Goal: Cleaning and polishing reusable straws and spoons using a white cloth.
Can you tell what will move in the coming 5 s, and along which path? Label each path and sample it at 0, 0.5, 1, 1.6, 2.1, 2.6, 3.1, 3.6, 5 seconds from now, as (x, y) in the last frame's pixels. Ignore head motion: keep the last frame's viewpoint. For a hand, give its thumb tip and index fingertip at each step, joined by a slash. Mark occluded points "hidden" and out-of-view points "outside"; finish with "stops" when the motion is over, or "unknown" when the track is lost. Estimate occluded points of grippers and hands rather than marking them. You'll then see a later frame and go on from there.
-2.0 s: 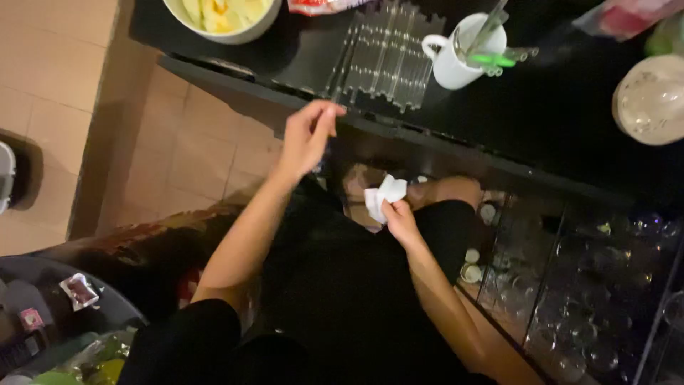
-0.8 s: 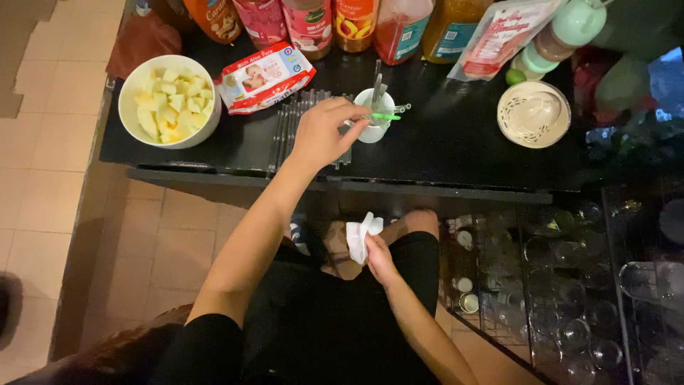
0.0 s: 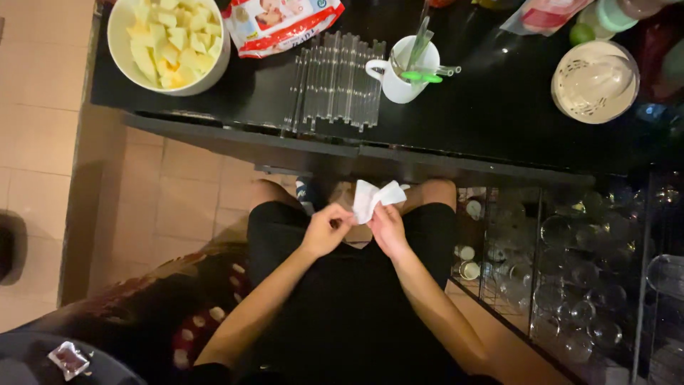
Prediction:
white cloth: (375, 198) (400, 195) (392, 197) (380, 197) (391, 191) (407, 192) (415, 190) (370, 205) (361, 223)
clear glass straw: (363, 213) (369, 209) (371, 211) (370, 209) (372, 209) (375, 205) (377, 205) (364, 194) (341, 209)
left hand: (352, 220)/(350, 218) (351, 218)/(354, 212) (353, 219)/(354, 215) (354, 218)/(354, 213) (356, 221)/(355, 215) (352, 214)/(353, 218) (353, 216)/(354, 222) (348, 216)/(349, 211) (322, 193)/(322, 183)
right hand: (380, 202)/(369, 199) (404, 195)/(398, 190) (395, 199)/(391, 194) (376, 204)/(376, 211) (389, 205)/(387, 213) (410, 191)/(404, 184) (414, 190)/(408, 186) (371, 211)/(365, 209) (360, 218)/(355, 225)

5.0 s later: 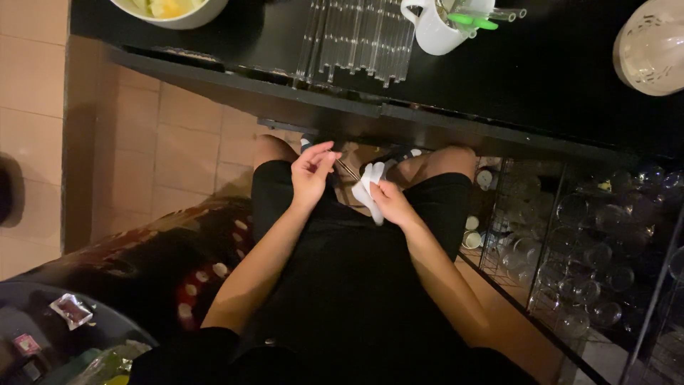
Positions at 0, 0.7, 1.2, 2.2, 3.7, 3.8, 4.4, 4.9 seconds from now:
white cloth: (370, 189) (369, 190) (368, 189) (366, 186) (399, 166) (397, 165) (392, 169) (385, 168)
clear glass straw: (351, 173) (349, 172) (346, 167) (354, 175) (300, 40) (301, 41) (303, 48) (303, 48)
clear glass straw: hidden hidden hidden hidden hidden hidden (479, 19) (388, 143)
left hand: (332, 155)/(332, 144) (330, 154)/(329, 145) (327, 151)/(326, 141) (345, 163)/(344, 154) (284, 81)/(303, 53) (304, 63)/(321, 36) (463, 32)/(470, 17) (343, 160)/(337, 164)
right hand: (369, 184)/(363, 191) (370, 185)/(365, 192) (369, 184)/(361, 187) (366, 184)/(359, 182) (408, 163)/(399, 156) (408, 163)/(396, 155) (404, 164)/(391, 157) (403, 166)/(385, 154)

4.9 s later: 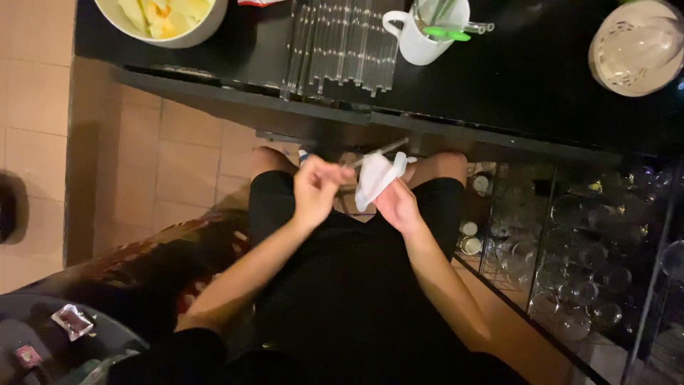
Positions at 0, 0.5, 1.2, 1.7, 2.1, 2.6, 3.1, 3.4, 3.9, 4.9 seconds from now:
white cloth: (377, 178) (416, 176) (411, 170) (391, 178) (415, 170) (374, 188) (384, 188) (387, 182) (384, 179) (396, 177)
clear glass straw: (376, 153) (385, 186) (384, 185) (385, 181) (382, 183) (371, 168) (295, 69) (286, 53) (289, 69) (289, 69)
left hand: (334, 171)/(328, 174) (362, 197)/(360, 199) (362, 196)/(359, 199) (359, 194)/(359, 199) (359, 193)/(357, 196) (352, 188)/(352, 189) (289, 88)/(296, 80) (276, 42)/(276, 20) (388, 52)/(389, 24) (362, 200)/(362, 190)
right hand: (394, 175)/(377, 163) (428, 170)/(418, 165) (412, 171)/(409, 165) (383, 186)/(380, 188) (415, 171)/(411, 170) (373, 192)/(364, 190) (391, 180)/(378, 176) (396, 173)/(381, 167) (391, 172)/(377, 164) (397, 174)/(393, 165)

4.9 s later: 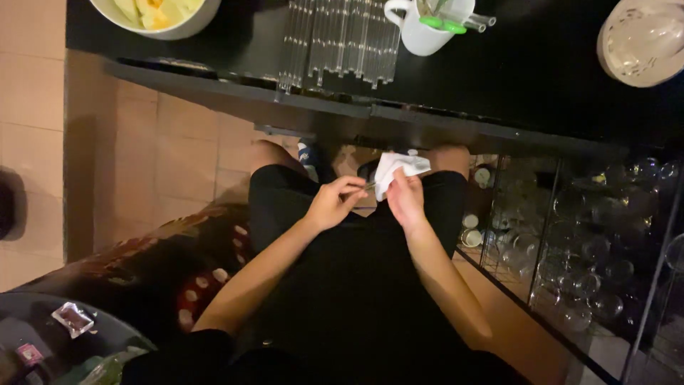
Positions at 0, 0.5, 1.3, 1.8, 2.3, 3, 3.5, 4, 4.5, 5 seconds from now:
white cloth: (397, 170) (384, 172) (388, 171) (416, 168) (405, 166) (364, 185) (365, 181) (370, 198) (382, 181) (404, 174)
clear glass straw: (381, 182) (388, 169) (389, 172) (385, 179) (381, 179) (352, 175) (356, 179) (354, 173) (298, 120) (279, 39)
left hand: (362, 193)/(362, 184) (361, 189)/(362, 185) (361, 190)/(362, 182) (361, 192)/(365, 186) (363, 192)/(362, 187) (341, 165)/(344, 150) (349, 173)/(348, 164) (343, 161)/(346, 146) (245, 107)/(238, 100) (268, 84)/(275, 76)
right hand: (398, 167)/(394, 157) (381, 176)/(375, 182) (383, 175)/(380, 171) (425, 163)/(416, 163) (405, 166)/(400, 166) (362, 191)/(350, 184) (362, 188)/(355, 185) (367, 191)/(352, 189) (380, 180)/(362, 179) (406, 169)/(393, 159)

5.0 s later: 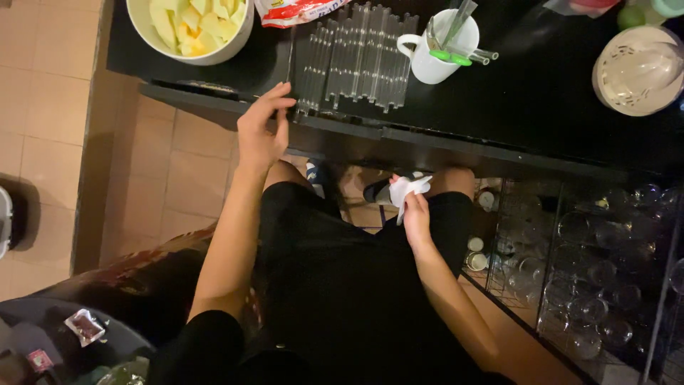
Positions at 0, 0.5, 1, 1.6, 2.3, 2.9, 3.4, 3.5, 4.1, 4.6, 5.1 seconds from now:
white cloth: (407, 192) (405, 194) (402, 193) (406, 191) (415, 204) (425, 191) (434, 183) (434, 184) (401, 191) (399, 194) (382, 212)
pair of clear glass straws: (478, 56) (478, 56) (478, 56) (453, 21) (397, 219) (402, 209) (401, 204) (402, 205) (413, 187) (411, 186) (372, 190)
left hand: (281, 107)/(288, 100) (309, 91)/(313, 75) (482, 78)/(492, 43) (427, 33)/(425, 16) (370, 229)/(374, 220) (380, 225)/(384, 230) (377, 222)/(380, 220) (376, 221)/(380, 219) (376, 216)/(378, 209) (376, 220)/(375, 207) (347, 185)/(356, 174)
right hand: (410, 188)/(397, 177) (405, 189)/(396, 175) (406, 188)/(396, 175) (414, 187)/(401, 175) (432, 202)/(423, 186) (439, 183)/(424, 179) (440, 178)/(419, 176) (441, 180)/(423, 179) (389, 199)/(372, 196) (391, 199)/(372, 198) (376, 212)/(362, 213)

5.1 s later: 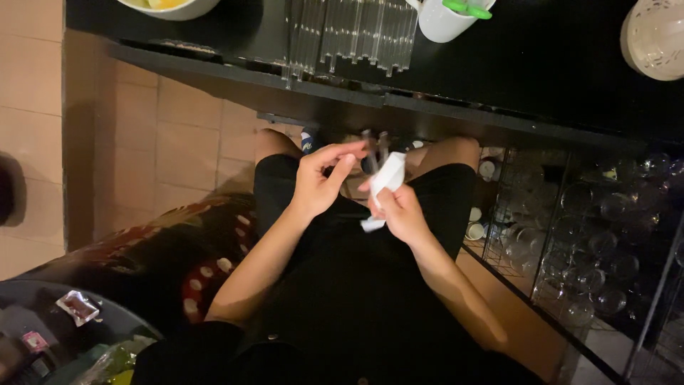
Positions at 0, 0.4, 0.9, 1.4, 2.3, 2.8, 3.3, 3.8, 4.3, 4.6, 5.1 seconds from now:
white cloth: (386, 185) (362, 195) (375, 197) (374, 201) (399, 178) (405, 179) (413, 171) (408, 170) (408, 168) (409, 169) (373, 193)
pair of clear glass straws: (376, 163) (354, 174) (363, 179) (352, 176) (251, 55) (279, 32) (281, 25) stops
clear glass straw: hidden hidden hidden hidden hidden hidden hidden outside outside (376, 2) (349, 166)
left hand: (351, 157)/(360, 144) (345, 149)/(350, 145) (354, 159)/(362, 156) (337, 146)/(345, 152) (246, 90)/(246, 78) (278, 74)/(275, 47) (288, 59)/(277, 26) outside outside outside (337, 153)/(341, 147)
right hand: (380, 186)/(364, 186) (361, 201)/(346, 194) (369, 196)/(352, 194) (371, 204)/(353, 210) (408, 169)/(388, 159) (412, 170)/(394, 163) (416, 163)/(402, 150) (417, 163)/(402, 149) (416, 159)/(402, 145) (424, 157)/(408, 140) (369, 192)/(354, 192)

